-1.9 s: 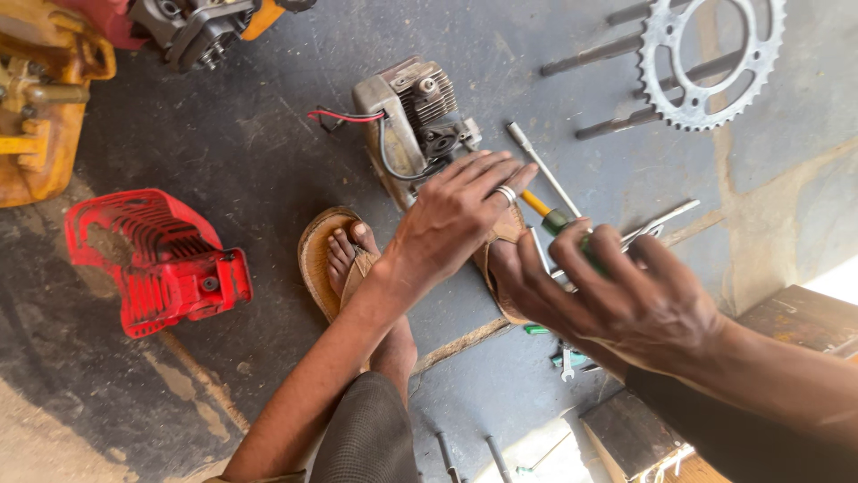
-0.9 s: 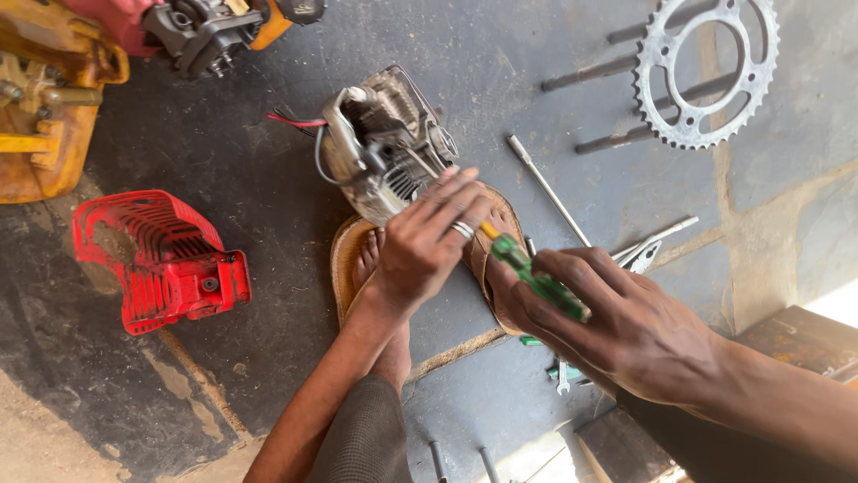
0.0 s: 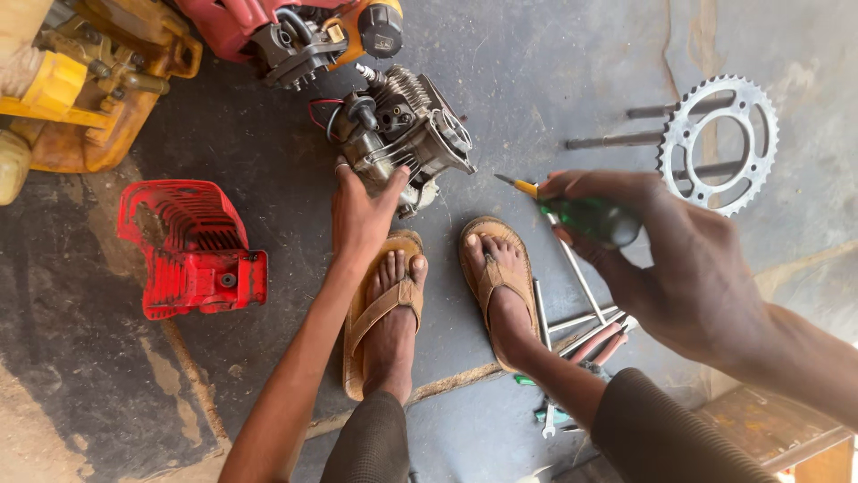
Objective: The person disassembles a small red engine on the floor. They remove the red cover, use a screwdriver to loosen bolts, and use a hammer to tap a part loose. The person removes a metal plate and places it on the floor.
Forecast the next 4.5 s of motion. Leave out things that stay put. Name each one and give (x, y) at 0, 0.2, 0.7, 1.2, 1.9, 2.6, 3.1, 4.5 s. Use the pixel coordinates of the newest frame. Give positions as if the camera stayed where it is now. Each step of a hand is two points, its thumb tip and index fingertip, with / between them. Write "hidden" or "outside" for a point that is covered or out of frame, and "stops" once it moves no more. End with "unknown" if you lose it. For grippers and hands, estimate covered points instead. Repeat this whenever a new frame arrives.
small grey metal engine block: (399, 137) (403, 141) (439, 159) (433, 161) (434, 158) (425, 163) stops
green and yellow screwdriver: (552, 201) (553, 181) (529, 218) (476, 234) (460, 249) (454, 306) stops
small black intake spacer block: (395, 115) (410, 136) (446, 186) stops
left hand: (403, 168)/(354, 162) (397, 185)/(357, 153) (403, 210)/(393, 129) (397, 214)/(404, 129) (405, 209)/(406, 134) (415, 226)/(407, 193) (446, 263)/(460, 233) (447, 264)/(472, 246)
right hand: (554, 231)/(566, 178) (571, 208)/(611, 156) (544, 236)/(587, 192) (485, 267)/(498, 228) (452, 292)/(480, 283) (442, 355)/(451, 350) (435, 357)/(461, 354) (460, 380)/(453, 354)

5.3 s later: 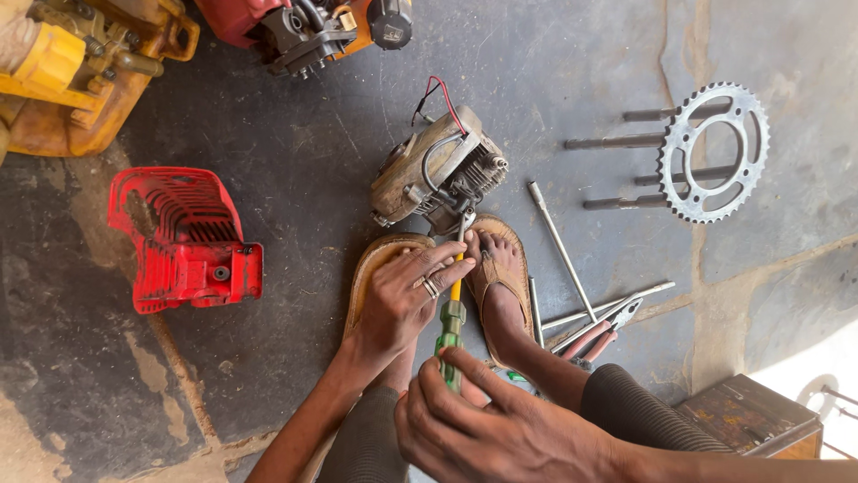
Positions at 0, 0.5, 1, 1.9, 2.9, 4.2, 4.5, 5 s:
green and yellow screwdriver: (453, 311) (448, 308) (438, 300) (443, 308) (440, 306) (444, 311) (433, 302) (431, 308)
left hand: (444, 280)/(467, 258) (461, 283)/(472, 256) (464, 274)/(457, 254) (452, 277)/(465, 254) (461, 278)/(467, 253) (452, 278)/(474, 254) (468, 269)/(456, 254) (460, 272)/(464, 250)
right hand: (443, 441)/(410, 401) (442, 337)/(418, 297) (470, 254)/(472, 232) (469, 260)/(468, 230) stops

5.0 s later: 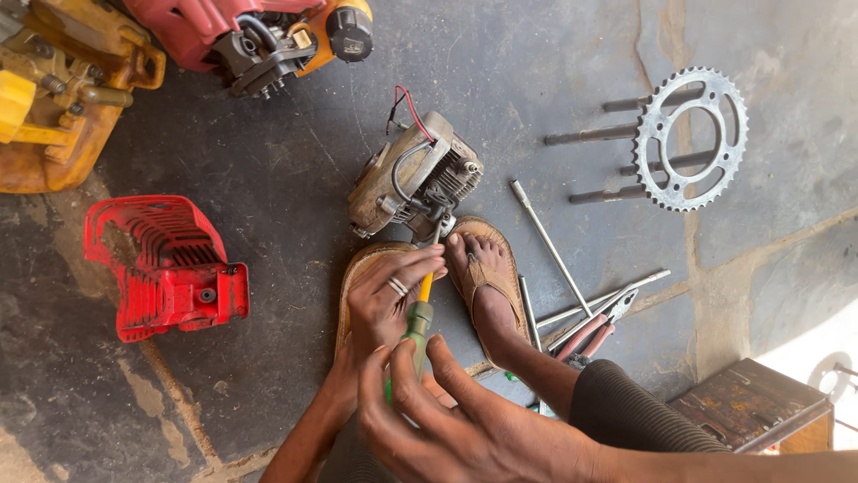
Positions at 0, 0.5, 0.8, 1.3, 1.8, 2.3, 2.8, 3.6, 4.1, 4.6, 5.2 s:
green and yellow screwdriver: (420, 313) (429, 307) (415, 306) (419, 316) (427, 325) (438, 331) (505, 247) (467, 216) (453, 240) (445, 246) (441, 255)
left hand: (440, 276)/(440, 254) (439, 280)/(447, 255) (448, 274)/(432, 257) (437, 277)/(440, 253) (434, 246)/(427, 223) (436, 229)/(440, 196) (427, 208)/(413, 205) (413, 198)/(403, 196) stops
right hand: (463, 264)/(452, 229) (458, 258)/(458, 231) (463, 262)/(451, 231) (463, 264)/(452, 231) (457, 254)/(451, 222) (434, 418)/(419, 391) (524, 321)/(534, 281) (493, 255)/(477, 234) (481, 317)/(454, 283) (465, 325)/(449, 299) (468, 322)/(454, 312)

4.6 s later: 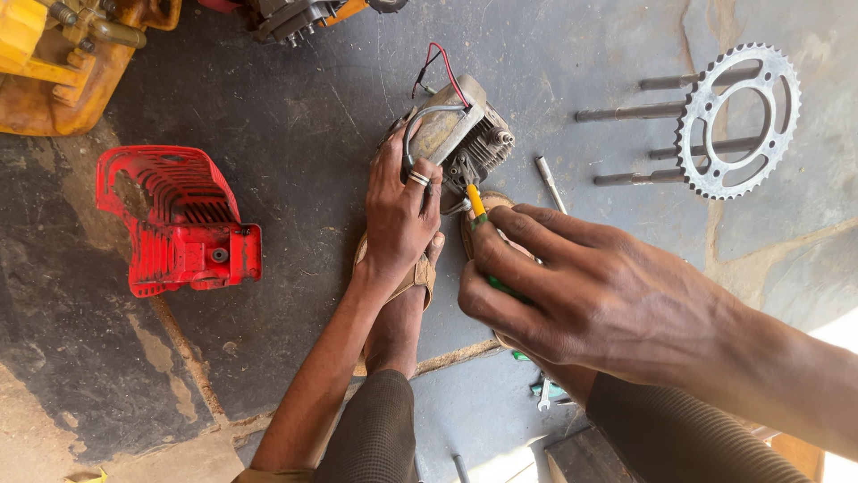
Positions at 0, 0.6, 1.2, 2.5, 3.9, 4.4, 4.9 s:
green and yellow screwdriver: (483, 223) (476, 232) (470, 220) (489, 193) (480, 195) (495, 204) (507, 229)
right hand: (496, 308)/(485, 280) (499, 305)/(487, 294) (520, 287)/(519, 286) (537, 269)/(505, 233) (505, 244)/(526, 241) (520, 245)/(553, 256) (502, 261)/(507, 199)

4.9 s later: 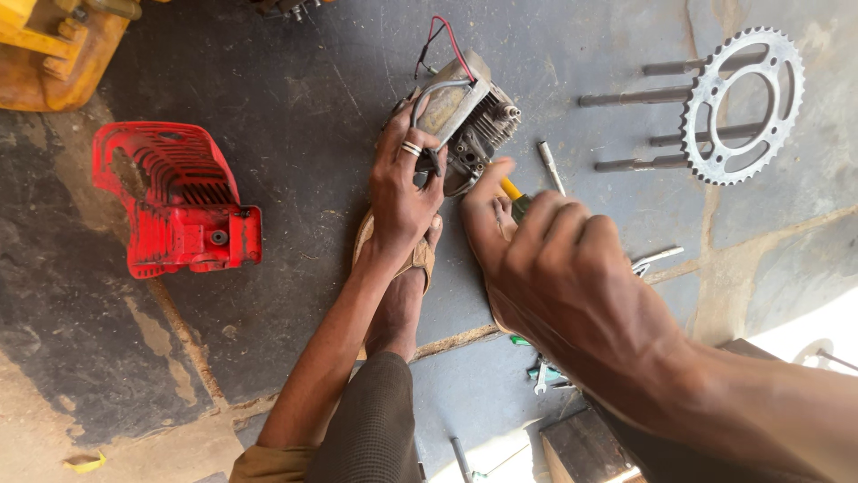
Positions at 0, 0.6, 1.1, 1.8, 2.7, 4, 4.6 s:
green and yellow screwdriver: (520, 203) (516, 170) (521, 186) (546, 187) (554, 184) (545, 222) (581, 215)
small black intake spacer block: (468, 152) (473, 151) (473, 149) (470, 147) (473, 148) (481, 149) (492, 130)
left hand: (443, 145)/(432, 144) (453, 159)/(440, 137) (463, 169)/(448, 129) (463, 172)/(452, 133) (464, 174)/(453, 133) (477, 185)/(448, 153) (493, 184)/(457, 161)
right hand: (515, 235)/(521, 173) (533, 227)/(551, 195) (515, 237)/(505, 185) (563, 247)/(569, 197) (565, 248)/(568, 216) (573, 279)/(571, 225) (592, 251)/(614, 244)

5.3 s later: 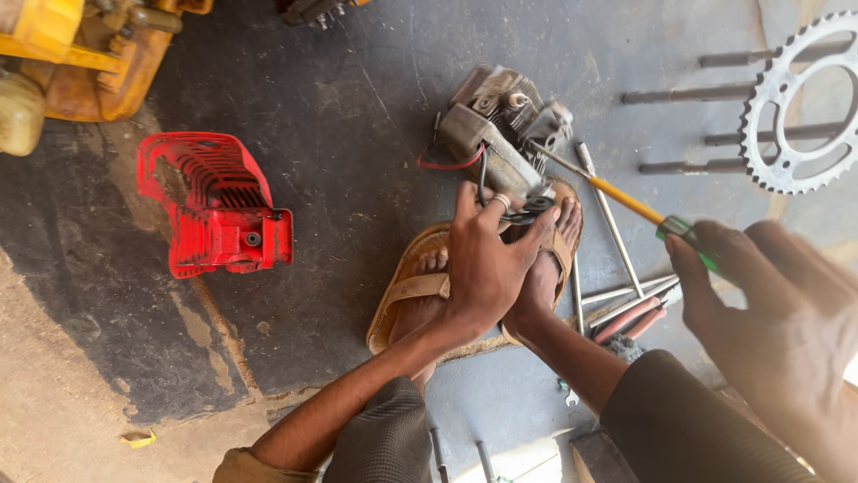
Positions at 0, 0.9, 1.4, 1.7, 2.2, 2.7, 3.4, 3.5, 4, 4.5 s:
small grey metal engine block: (503, 131) (507, 125) (507, 125) (507, 125) (507, 125) (507, 125) (507, 125) (507, 125) (507, 125) (514, 148)
green and yellow screwdriver: (668, 225) (667, 215) (676, 193) (684, 192) (679, 206) (677, 205) (679, 211) (681, 208) (678, 208) (717, 235)
left hand: (553, 214)/(520, 206) (602, 191)/(643, 185) (621, 183)/(636, 177) (635, 164)/(641, 167) (627, 172)/(646, 176) (619, 188)/(644, 179) (623, 181)/(621, 171) (629, 191)/(627, 170) (617, 199)/(614, 178) (518, 125)/(582, 96)
right hand: (680, 243)/(695, 229) (685, 244)/(702, 202) (722, 226)/(725, 202) (698, 227)/(739, 174) (705, 254)/(749, 209) (714, 237)/(723, 221) (702, 236)/(737, 199) (715, 221)/(726, 207) (702, 219)/(720, 193) (743, 260)/(742, 255)

